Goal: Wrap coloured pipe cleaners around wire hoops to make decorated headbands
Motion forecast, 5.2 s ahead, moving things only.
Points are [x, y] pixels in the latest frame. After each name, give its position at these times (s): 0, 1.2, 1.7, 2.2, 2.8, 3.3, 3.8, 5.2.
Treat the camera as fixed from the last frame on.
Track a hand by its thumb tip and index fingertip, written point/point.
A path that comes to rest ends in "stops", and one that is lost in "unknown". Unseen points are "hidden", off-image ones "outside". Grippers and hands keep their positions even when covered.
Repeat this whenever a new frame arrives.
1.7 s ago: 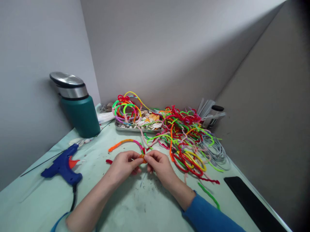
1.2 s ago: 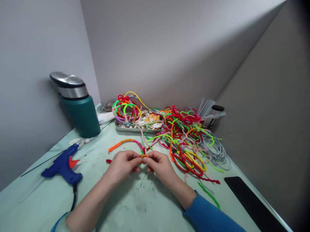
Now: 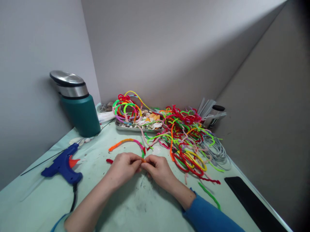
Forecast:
right hand: [143, 164]/[143, 168] [145, 161]/[144, 165] [145, 159]/[145, 162] [145, 160]/[146, 163] [146, 164]/[148, 165] [145, 161]/[148, 164] [145, 158]/[147, 161] [147, 160]/[146, 163]

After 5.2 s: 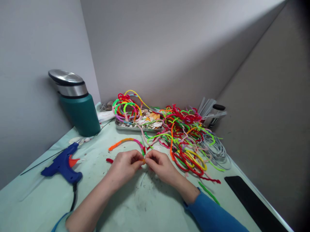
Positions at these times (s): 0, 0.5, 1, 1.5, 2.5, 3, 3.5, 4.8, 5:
left hand: [143, 161]/[144, 164] [143, 161]/[144, 161] [142, 159]/[143, 161] [142, 159]/[143, 162] [142, 160]/[141, 164] [142, 160]/[141, 164] [143, 160]/[141, 164] [144, 159]/[142, 158] [144, 159]/[142, 158]

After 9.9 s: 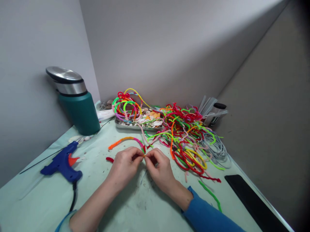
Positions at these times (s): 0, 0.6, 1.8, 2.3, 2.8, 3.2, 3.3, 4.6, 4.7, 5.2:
left hand: [140, 157]/[144, 158] [144, 153]/[144, 155] [146, 152]/[142, 157] [146, 152]/[144, 155] [145, 150]/[144, 154] [145, 152]/[144, 154] stops
right hand: [148, 159]/[147, 161] [149, 154]/[148, 155] [147, 156]/[146, 152] [146, 158]/[144, 152] [148, 158]/[144, 158] [148, 157]/[147, 153] [148, 156]/[147, 153] [147, 153]/[146, 157] stops

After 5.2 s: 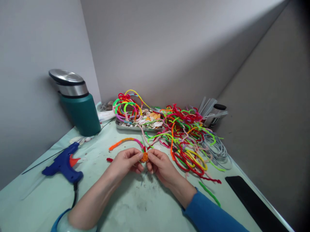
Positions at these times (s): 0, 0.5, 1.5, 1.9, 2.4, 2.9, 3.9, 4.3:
blue hot glue gun: [63, 163] [63, 163] [63, 163] [63, 163] [63, 163] [63, 163] [57, 165] hidden
left hand: [147, 153]/[143, 158] [147, 152]/[143, 157] [148, 156]/[143, 159] [147, 153]/[143, 159] [146, 153]/[143, 157] [145, 152]/[144, 156] [80, 165]/[61, 167] unknown
right hand: [149, 153]/[147, 158] [147, 153]/[147, 157] [146, 154]/[146, 158] [144, 157]/[146, 157] [145, 158]/[146, 152] [146, 161]/[144, 154] [153, 154]/[149, 156] [149, 157]/[145, 159]

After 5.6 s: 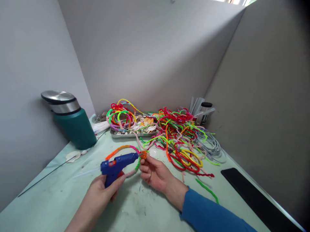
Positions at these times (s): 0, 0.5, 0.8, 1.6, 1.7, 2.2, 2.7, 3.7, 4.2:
blue hot glue gun: [116, 166] [116, 165] [115, 165] [117, 166] [117, 166] [116, 167] [116, 167] [70, 172] [67, 164]
left hand: [127, 175]/[119, 187] [126, 174]/[118, 185] [126, 174]/[118, 184] [126, 176]/[120, 184] [126, 176]/[120, 185] [126, 176]/[118, 187] [125, 176]/[117, 188] [64, 185]/[64, 174] [84, 179]/[84, 170]

